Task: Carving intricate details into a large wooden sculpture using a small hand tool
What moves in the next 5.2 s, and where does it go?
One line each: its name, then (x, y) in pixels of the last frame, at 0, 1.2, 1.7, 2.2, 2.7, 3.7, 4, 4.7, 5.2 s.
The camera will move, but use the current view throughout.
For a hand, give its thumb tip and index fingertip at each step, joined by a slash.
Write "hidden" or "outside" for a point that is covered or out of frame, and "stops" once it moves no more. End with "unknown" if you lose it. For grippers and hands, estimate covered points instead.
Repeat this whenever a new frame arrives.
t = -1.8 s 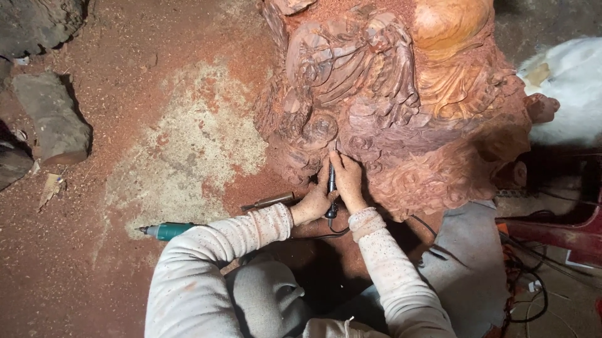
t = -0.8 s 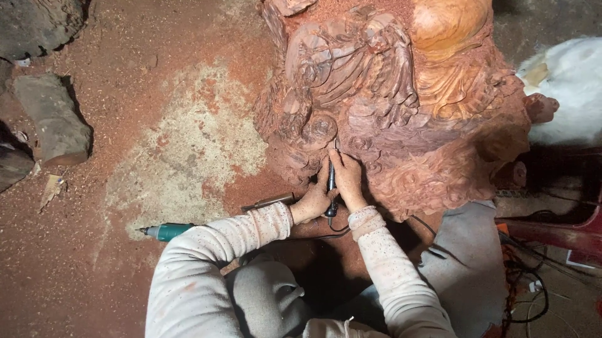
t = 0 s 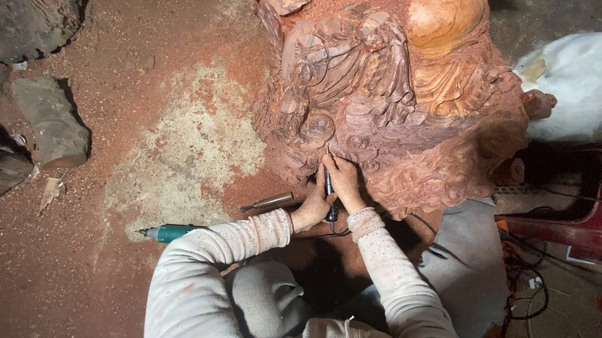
left hand: (339, 192)/(322, 157) (337, 197)/(321, 168) (337, 204)/(322, 171) (332, 201)/(318, 171) (335, 204)/(321, 172) (334, 194)/(323, 161) (335, 195)/(323, 162) (334, 193)/(321, 160) (330, 203)/(318, 169)

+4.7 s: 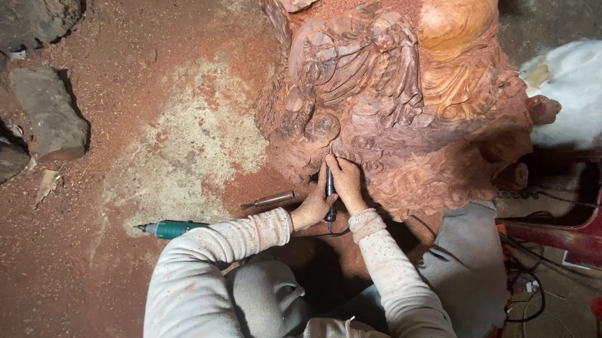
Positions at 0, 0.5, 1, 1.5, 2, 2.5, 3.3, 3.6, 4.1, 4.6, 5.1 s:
black rotary carving handpiece: (330, 187) (325, 194) (296, 192) (298, 177) (300, 177) (300, 179) (300, 182) (290, 207) (285, 229) (274, 237) (290, 230)
left hand: (338, 193)/(326, 160) (334, 203)/(322, 168) (293, 203)/(295, 182) (298, 188)/(300, 170) (304, 188)/(303, 165) (307, 188)/(307, 164) (306, 193)/(305, 168) (289, 218)/(288, 196) (288, 248)/(287, 213) (277, 256)/(272, 238) (302, 232)/(295, 230)
right hand: (327, 157)/(328, 170) (322, 165)/(322, 177) (300, 177)/(300, 176) (308, 156)/(303, 160) (309, 156)/(307, 158) (307, 157)/(304, 157) (308, 159)/(305, 161) (293, 186)/(293, 187) (289, 209)/(294, 208) (281, 221)/(282, 218) (285, 211)/(283, 218)

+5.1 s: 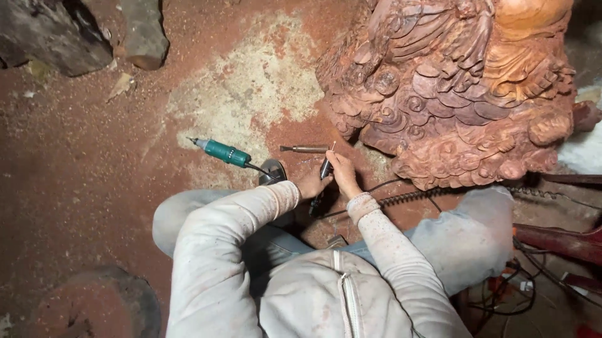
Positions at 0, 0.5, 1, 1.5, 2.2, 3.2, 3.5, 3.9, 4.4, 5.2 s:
black rotary carving handpiece: (325, 171) (352, 171) (390, 158) (374, 148) (376, 142) (377, 141) (377, 141) (379, 141) (381, 143) (382, 153)
left hand: (334, 176)/(327, 174) (362, 179)/(353, 170) (395, 160)/(392, 149) (379, 152)/(372, 148) (381, 145)/(374, 140) (385, 143)/(382, 136) (386, 144)/(381, 138) (387, 146)/(383, 139) (383, 146)/(382, 138) (391, 157)/(383, 146)
right hand: (327, 151)/(322, 158) (351, 154)/(355, 166) (391, 144)/(394, 148) (377, 136)/(379, 145) (383, 128)/(382, 135) (384, 132)/(382, 140) (387, 132)/(383, 141) (388, 132)/(384, 140) (391, 130)/(395, 135) (390, 139)/(388, 153)

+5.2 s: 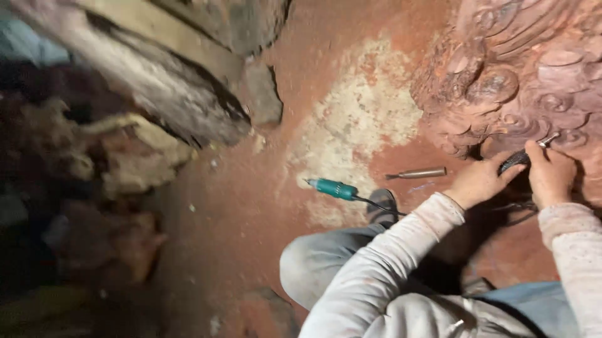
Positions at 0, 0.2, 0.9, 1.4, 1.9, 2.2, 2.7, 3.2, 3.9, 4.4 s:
black rotary carving handpiece: (515, 161) (510, 156) (524, 159) (509, 167) (505, 171) (501, 164) (502, 166) (506, 161) stops
left hand: (523, 169)/(514, 153) (520, 166)/(511, 150) (528, 166)/(524, 151) (516, 182)/(511, 168) (512, 180)/(517, 160) (510, 171)/(514, 149) (508, 175)/(501, 163) (512, 170)/(507, 157) stops
right hand: (530, 140)/(530, 158) (526, 138)/(521, 157) (537, 140)/(542, 143) (525, 149)/(529, 157) (523, 151)/(517, 149) (522, 144)/(512, 154) (516, 151)/(513, 160) (523, 146)/(521, 154) (523, 146)/(518, 156) (520, 142)/(517, 151)

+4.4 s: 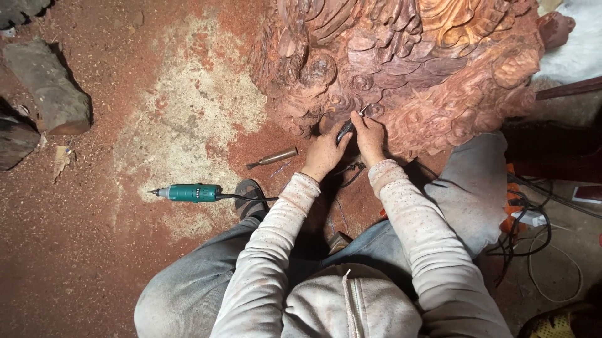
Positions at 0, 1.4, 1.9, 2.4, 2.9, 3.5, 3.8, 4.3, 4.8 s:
black rotary carving handpiece: (346, 130) (343, 131) (349, 142) (351, 141) (358, 138) (374, 137) stops
left hand: (350, 136)/(344, 126) (347, 137)/(342, 131) (354, 147)/(348, 142) (356, 147)/(351, 140) (365, 147)/(359, 137) (379, 145)/(377, 119) stops
right hand: (349, 112)/(348, 120) (348, 115)/(349, 122) (355, 126)/(356, 133) (358, 125)/(358, 134) (362, 123)/(364, 130) (380, 116)/(380, 127) (375, 115)/(377, 127) (378, 115)/(378, 124) (380, 113)/(379, 123)

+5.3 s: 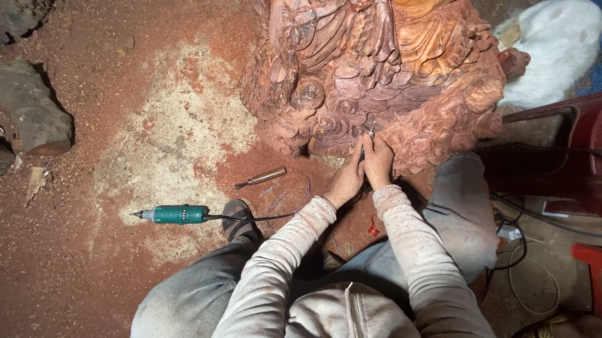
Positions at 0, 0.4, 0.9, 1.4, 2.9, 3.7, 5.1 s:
black rotary carving handpiece: (362, 154) (364, 156) (363, 157) (359, 158) (362, 156) (362, 159) (375, 151)
left hand: (365, 162)/(363, 137) (365, 166)/(365, 141) (364, 166)/(364, 141) (362, 166)/(360, 141) (364, 167)/(360, 142) (364, 168)/(362, 141) (383, 160)/(379, 133)

